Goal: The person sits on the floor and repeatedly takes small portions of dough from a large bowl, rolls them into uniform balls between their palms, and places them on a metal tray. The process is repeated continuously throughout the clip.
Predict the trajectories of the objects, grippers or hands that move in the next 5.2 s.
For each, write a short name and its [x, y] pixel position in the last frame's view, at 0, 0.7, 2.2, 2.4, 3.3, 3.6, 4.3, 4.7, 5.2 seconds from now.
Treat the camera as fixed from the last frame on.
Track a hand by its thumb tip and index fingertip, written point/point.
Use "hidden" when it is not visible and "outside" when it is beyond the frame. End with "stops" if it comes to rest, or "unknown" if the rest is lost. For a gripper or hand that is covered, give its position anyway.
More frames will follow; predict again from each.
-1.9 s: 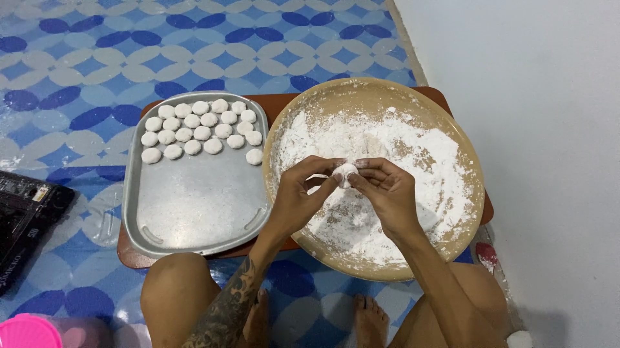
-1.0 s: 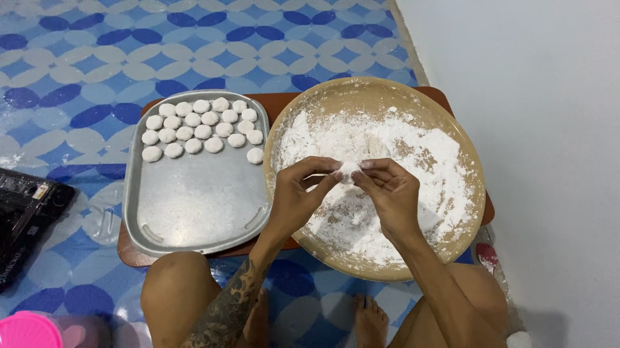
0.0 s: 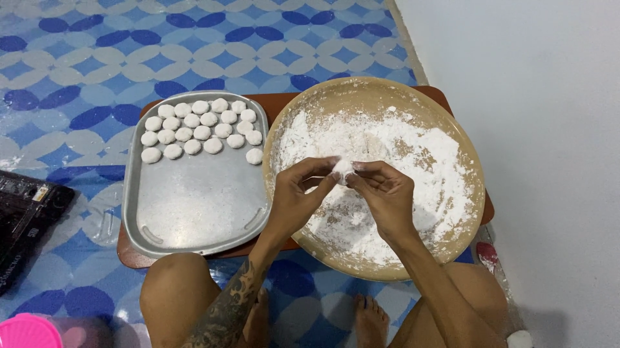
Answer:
right hand: [347, 176]/[354, 167] [348, 176]/[355, 163] [347, 182]/[357, 163] [343, 184]/[352, 167] [348, 179]/[356, 163] [347, 184]/[355, 162] [348, 178]/[357, 165] [347, 183]/[358, 166] [340, 192]/[350, 171]

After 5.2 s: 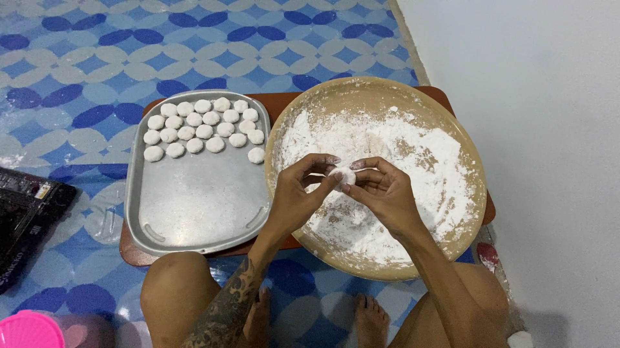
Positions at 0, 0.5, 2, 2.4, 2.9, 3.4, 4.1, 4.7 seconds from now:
white dough ball: [342, 178] [339, 179] [281, 165] [236, 157] [240, 149] stops
white dough ball: [256, 156] [256, 156] [256, 156] [255, 153] [254, 150] [254, 143] stops
left hand: [340, 176]/[337, 162] [331, 180]/[331, 169] [263, 180]/[259, 155] [250, 195]/[237, 174] [256, 197]/[246, 172] [262, 182]/[244, 157] [264, 175]/[264, 163] [336, 199]/[345, 178]
right hand: [342, 191]/[352, 170] [342, 186]/[352, 161] [280, 168]/[291, 157] [236, 162]/[240, 148] [262, 156]/[256, 151] [262, 149]/[258, 144] [298, 156]/[297, 147] [388, 163]/[398, 156]

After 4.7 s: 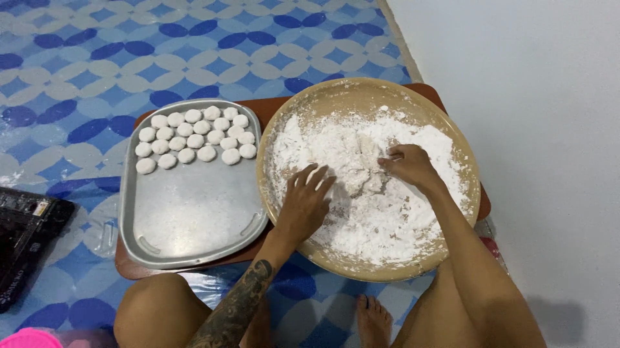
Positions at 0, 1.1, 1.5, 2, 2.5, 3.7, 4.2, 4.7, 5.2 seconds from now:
small floured dough piece: hidden hidden hidden hidden hidden [396, 158] [404, 159] [402, 162] [426, 166]
left hand: [325, 201]/[334, 179] [344, 206]/[347, 173] [345, 207]/[347, 174] [344, 205]/[343, 176] [364, 187]/[359, 156] [377, 169]/[378, 152] stops
right hand: [378, 162]/[388, 154] [366, 156]/[378, 145] [367, 151]/[375, 140] [376, 156]/[381, 145] [383, 157]/[391, 138] [392, 163]/[397, 152] [400, 165]/[404, 154] [397, 171]/[395, 153] [416, 176]/[419, 160]

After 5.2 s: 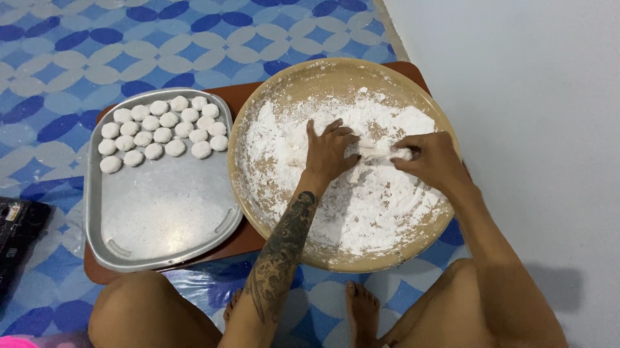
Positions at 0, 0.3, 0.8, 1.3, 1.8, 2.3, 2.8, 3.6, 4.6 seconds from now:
small floured dough piece: [403, 154] [418, 153] [393, 155] [391, 159] [395, 157] [393, 166] [396, 161] [394, 162] [325, 180]
left hand: [356, 158]/[357, 141] [355, 157]/[358, 138] [362, 145]/[360, 112] [314, 164]/[306, 117] [258, 187]/[229, 148] [262, 189]/[235, 150] [262, 190]/[234, 149] [265, 192]/[240, 153] [316, 192]/[320, 171]
right hand: [394, 165]/[396, 148] [410, 161]/[419, 139] [389, 167]/[390, 156] [388, 165]/[388, 162] [387, 164]/[387, 154] [391, 176]/[391, 168] [389, 170]/[391, 158] [385, 175]/[390, 160] [326, 180]/[331, 167]

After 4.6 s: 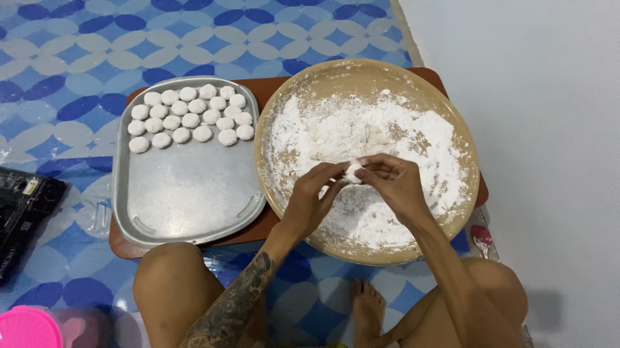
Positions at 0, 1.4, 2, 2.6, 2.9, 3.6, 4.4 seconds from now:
small floured dough piece: [354, 172] [329, 162] [334, 162] [329, 163] [329, 159] [329, 164] [330, 164]
left hand: [345, 183]/[351, 163] [324, 165]/[323, 156] [330, 172]/[328, 158] [325, 166]/[322, 157] stops
right hand: [354, 173]/[359, 160] [329, 173]/[334, 158] [336, 166]/[341, 154] [332, 163]/[334, 152] [334, 166]/[337, 154] [335, 167]/[336, 160] [330, 167]/[339, 156]

